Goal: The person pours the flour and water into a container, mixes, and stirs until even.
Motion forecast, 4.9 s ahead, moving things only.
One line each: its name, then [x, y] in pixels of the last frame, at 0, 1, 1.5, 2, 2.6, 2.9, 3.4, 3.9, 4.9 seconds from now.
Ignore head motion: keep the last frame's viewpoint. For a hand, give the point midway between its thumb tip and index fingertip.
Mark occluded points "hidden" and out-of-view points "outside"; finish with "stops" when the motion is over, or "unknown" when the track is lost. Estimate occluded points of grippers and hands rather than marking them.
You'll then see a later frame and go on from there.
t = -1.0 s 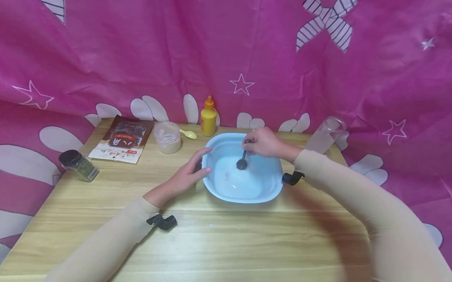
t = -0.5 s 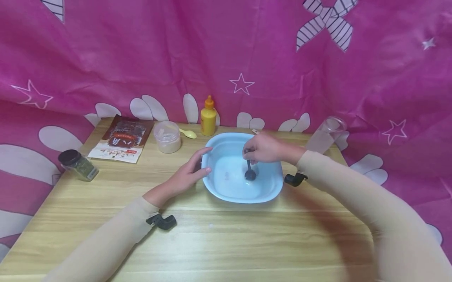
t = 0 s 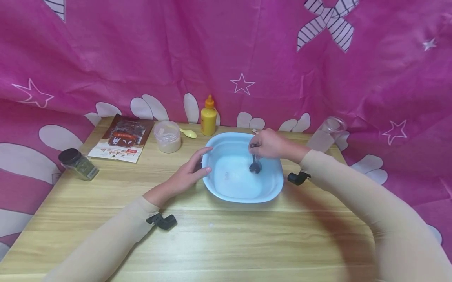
small metal spoon: [254, 161] [248, 174] [245, 174] [246, 153] [226, 172] [248, 177] [246, 151] stops
right hand: [245, 152] [240, 161] [238, 160] [241, 143] [223, 164] [238, 167] [237, 147] stops

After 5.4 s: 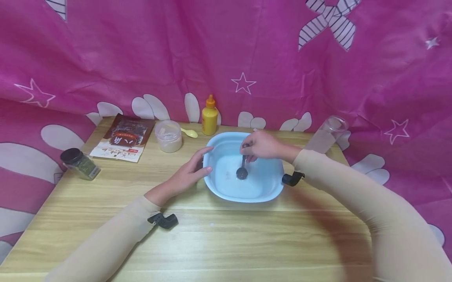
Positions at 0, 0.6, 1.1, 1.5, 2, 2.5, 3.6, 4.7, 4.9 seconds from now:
small metal spoon: [243, 165] [242, 167] [240, 164] [237, 154] [249, 161] [226, 160] [235, 152] [238, 177] [230, 169]
right hand: [237, 154] [237, 154] [237, 153] [234, 147] [240, 150] [223, 155] [228, 150] [231, 165] [228, 159]

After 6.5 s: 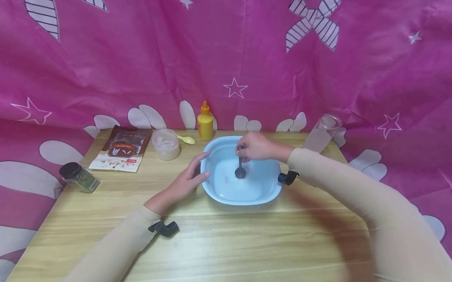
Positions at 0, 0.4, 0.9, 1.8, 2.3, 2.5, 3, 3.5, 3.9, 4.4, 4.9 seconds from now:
small metal spoon: [240, 164] [234, 173] [232, 163] [236, 180] [233, 168] [239, 167] [236, 174] [231, 158] [243, 166] [233, 171] [231, 155]
right hand: [231, 156] [229, 163] [228, 156] [229, 166] [228, 157] [231, 155] [230, 159] [228, 151] [234, 154] [227, 158] [226, 147]

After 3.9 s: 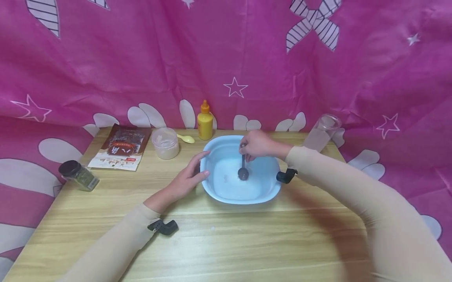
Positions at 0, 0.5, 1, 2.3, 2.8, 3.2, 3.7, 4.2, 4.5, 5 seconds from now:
small metal spoon: [243, 165] [232, 171] [231, 154] [232, 155] [230, 157] [252, 164] [233, 178] [238, 157] [232, 164] [235, 166]
right hand: [234, 154] [227, 157] [226, 146] [224, 153] [224, 159] [236, 159] [226, 168] [230, 150] [227, 154] [228, 155]

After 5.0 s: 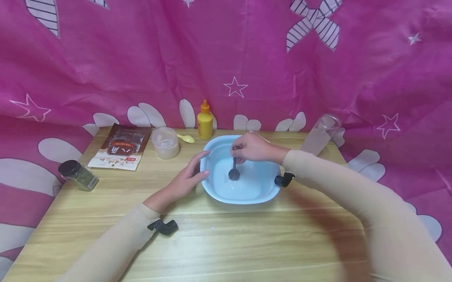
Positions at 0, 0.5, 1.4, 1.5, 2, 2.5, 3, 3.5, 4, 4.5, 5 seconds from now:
small metal spoon: [234, 166] [232, 170] [232, 164] [235, 158] [252, 166] [228, 179] [223, 159] [244, 155] [244, 178] [252, 162] [226, 163]
right hand: [228, 155] [226, 158] [227, 154] [230, 150] [240, 156] [221, 167] [219, 152] [235, 148] [235, 165] [241, 151] [223, 158]

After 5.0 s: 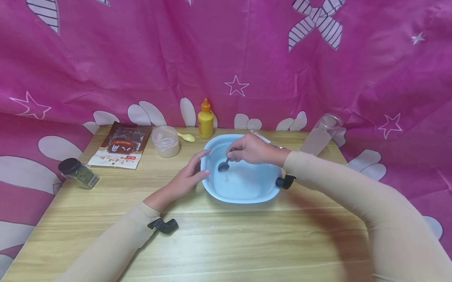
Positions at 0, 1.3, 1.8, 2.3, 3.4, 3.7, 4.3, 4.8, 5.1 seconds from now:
small metal spoon: [227, 162] [241, 166] [243, 166] [239, 173] [242, 153] [232, 171] [234, 164] [235, 161] [245, 162]
right hand: [224, 157] [234, 156] [235, 154] [233, 159] [234, 147] [229, 160] [230, 155] [232, 153] [238, 151]

